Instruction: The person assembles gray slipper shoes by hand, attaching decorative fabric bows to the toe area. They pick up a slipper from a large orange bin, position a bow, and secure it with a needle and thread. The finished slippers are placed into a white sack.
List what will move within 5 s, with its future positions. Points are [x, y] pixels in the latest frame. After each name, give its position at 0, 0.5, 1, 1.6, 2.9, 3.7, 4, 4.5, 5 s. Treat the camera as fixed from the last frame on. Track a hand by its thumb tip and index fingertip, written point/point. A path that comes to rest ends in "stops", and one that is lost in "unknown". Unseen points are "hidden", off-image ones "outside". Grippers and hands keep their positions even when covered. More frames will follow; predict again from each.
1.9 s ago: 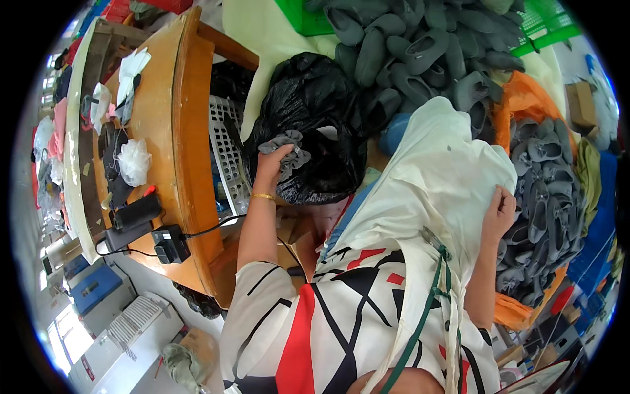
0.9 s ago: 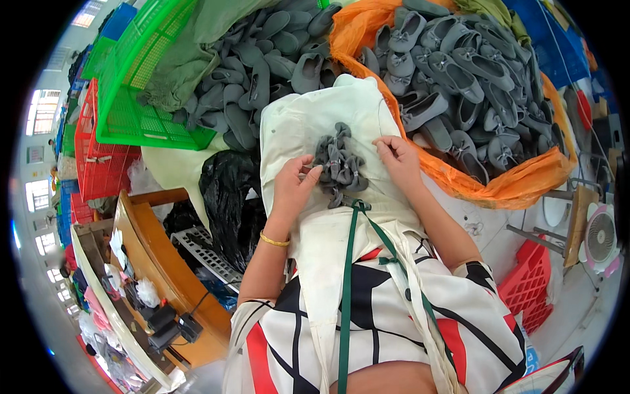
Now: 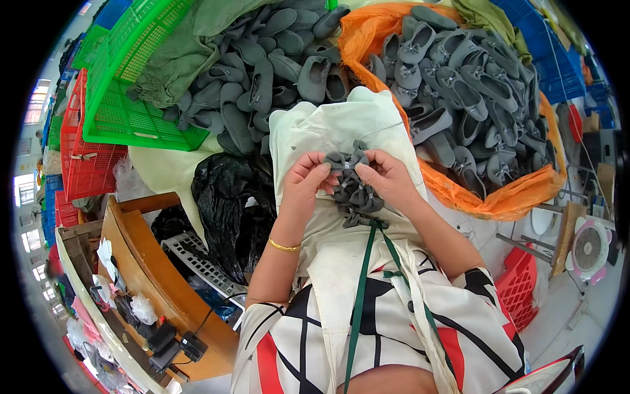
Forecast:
gray fabric bow: [345, 164] [358, 182] [345, 192] [391, 181] [342, 198] [352, 206] [357, 206] [342, 205] [352, 214]
sewing needle with thread: [362, 157] [371, 172] [418, 173] [416, 177] [435, 165] [366, 200] [371, 199] [365, 205] [359, 211]
left hand: [326, 165]/[327, 160] [354, 191]/[354, 181] [352, 196]/[349, 189] [387, 185]/[397, 178] [346, 200]/[348, 200] [353, 209]/[355, 201] [353, 206]/[355, 198] [342, 216]/[345, 204] [343, 215]/[349, 206]
right hand: [360, 168]/[357, 162] [368, 188]/[369, 178] [420, 186]/[416, 180] [423, 184]/[414, 180] [436, 173]/[436, 167] [369, 210]/[371, 204] [373, 209]/[374, 202] [382, 197]/[377, 197] [378, 215]/[370, 210]

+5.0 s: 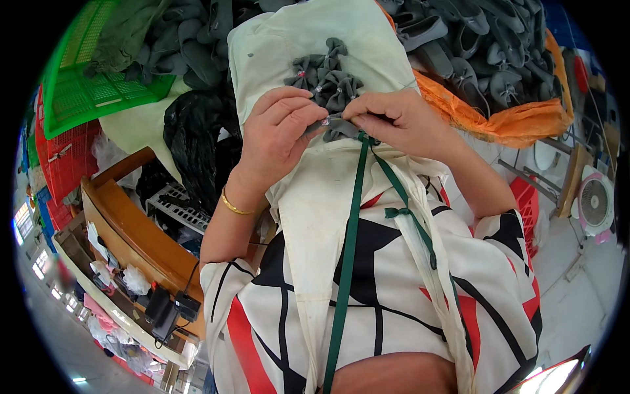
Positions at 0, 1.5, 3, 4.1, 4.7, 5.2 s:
gray fabric bow: [328, 123] [337, 136] hidden [339, 99] [369, 31] [372, 32]
gray slipper: hidden hidden hidden hidden [212, 70] [243, 74]
sewing needle with thread: [337, 118] [346, 125] hidden [358, 91] [375, 31] [378, 33]
left hand: [317, 125]/[321, 112] [331, 140]/[335, 127] [331, 146]/[326, 141] [334, 108]/[333, 105] [243, 67]/[249, 66] [235, 75]/[244, 79]
right hand: [362, 122]/[352, 116] [352, 135]/[351, 138] [342, 163]/[346, 156] [369, 95]/[364, 78] [378, 33]/[376, 36] [380, 32]/[381, 34]

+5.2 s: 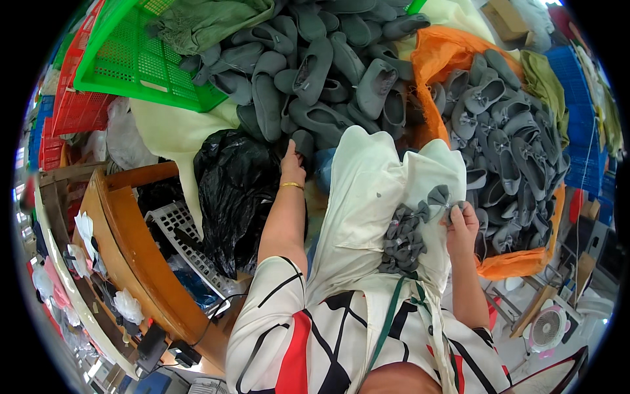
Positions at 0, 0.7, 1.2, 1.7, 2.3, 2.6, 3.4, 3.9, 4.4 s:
gray fabric bow: [448, 203] [448, 207] [422, 228] [353, 258] [350, 261] [351, 260] [354, 261] [351, 259] [349, 259]
gray slipper: [302, 146] [344, 244] [349, 261] [355, 265] [357, 262] stops
sewing needle with thread: [452, 206] [453, 210] [413, 237] [366, 263] [369, 252] [369, 252] [373, 252] [370, 249] [368, 249]
left hand: [293, 141]/[297, 147] [329, 296]/[327, 294] [353, 244]/[359, 233] [360, 248]/[365, 242] [351, 247]/[356, 243] [353, 248]/[355, 244] [358, 249]/[361, 244] [354, 246]/[359, 242] [353, 244]/[357, 242]
right hand: [454, 206]/[453, 208] [457, 212]/[453, 211] [433, 230]/[428, 230] [375, 268]/[373, 260] [382, 261]/[379, 255] [382, 260]/[378, 254] [383, 259]/[379, 255] [380, 257]/[376, 249] [376, 257]/[376, 250]

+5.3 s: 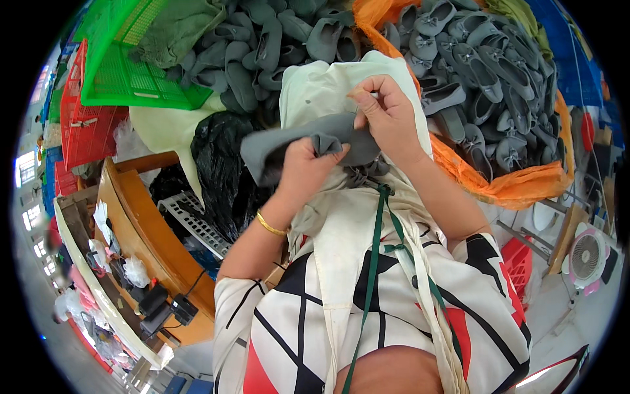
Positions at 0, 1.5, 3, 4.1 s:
gray fabric bow: [326, 146] [339, 149] [349, 154] [363, 158]
gray slipper: [308, 148] [354, 129] [353, 127] [351, 124]
sewing needle with thread: [348, 95] [441, 123] [355, 160] [363, 165]
left hand: [343, 151]/[338, 153] [341, 155]/[343, 156] [340, 154]/[350, 153] [355, 166]/[357, 161]
right hand: [358, 98]/[359, 101] [456, 118]/[451, 116] [368, 166]/[362, 162] [365, 167]/[364, 162]

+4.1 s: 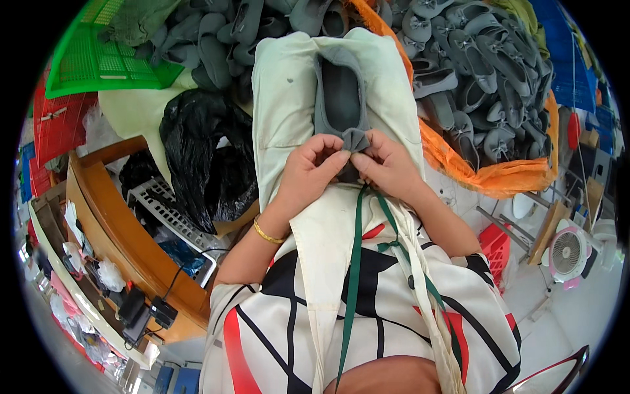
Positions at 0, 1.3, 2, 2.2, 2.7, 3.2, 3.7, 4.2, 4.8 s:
gray fabric bow: [352, 146] [334, 154] [343, 172] [340, 170] [341, 172] [342, 173] [341, 174] hidden hidden
gray slipper: [341, 106] [338, 115] [336, 118] [335, 118] [335, 118] [335, 118] [333, 119] [335, 121] [330, 115]
sewing needle with thread: [352, 154] [348, 133] [400, 149] [473, 135] [349, 157] [345, 161] [341, 161] hidden hidden
left hand: [344, 155]/[345, 148] [334, 159]/[333, 151] [335, 176]/[336, 164] [334, 175]/[334, 166] [333, 175]/[334, 168] [332, 176]/[334, 170] [332, 176]/[334, 171] [334, 180]/[338, 175] [335, 183]/[341, 172]
right hand: [354, 156]/[353, 150] [354, 137]/[354, 139] [411, 137]/[401, 146] [495, 131]/[484, 138] [363, 162]/[358, 157] [361, 166]/[353, 160] [356, 164]/[350, 160] [341, 156]/[346, 150] [337, 154]/[336, 151]

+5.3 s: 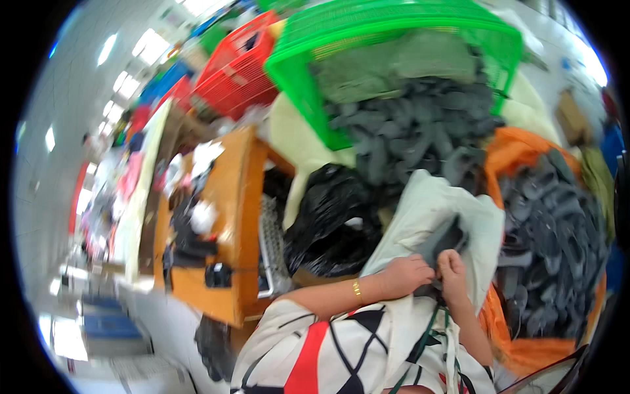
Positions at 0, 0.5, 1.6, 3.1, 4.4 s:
sewing needle with thread: hidden [447, 246] [470, 246] [424, 281] [421, 273]
left hand: [425, 282]/[429, 276] [419, 285]/[421, 279] [414, 281]/[414, 273] [410, 282]/[416, 275] [406, 287]/[418, 278]
right hand: [438, 256]/[436, 262] [450, 247]/[446, 252] [471, 249]/[467, 249] [429, 293]/[430, 290] [421, 275]/[424, 277]

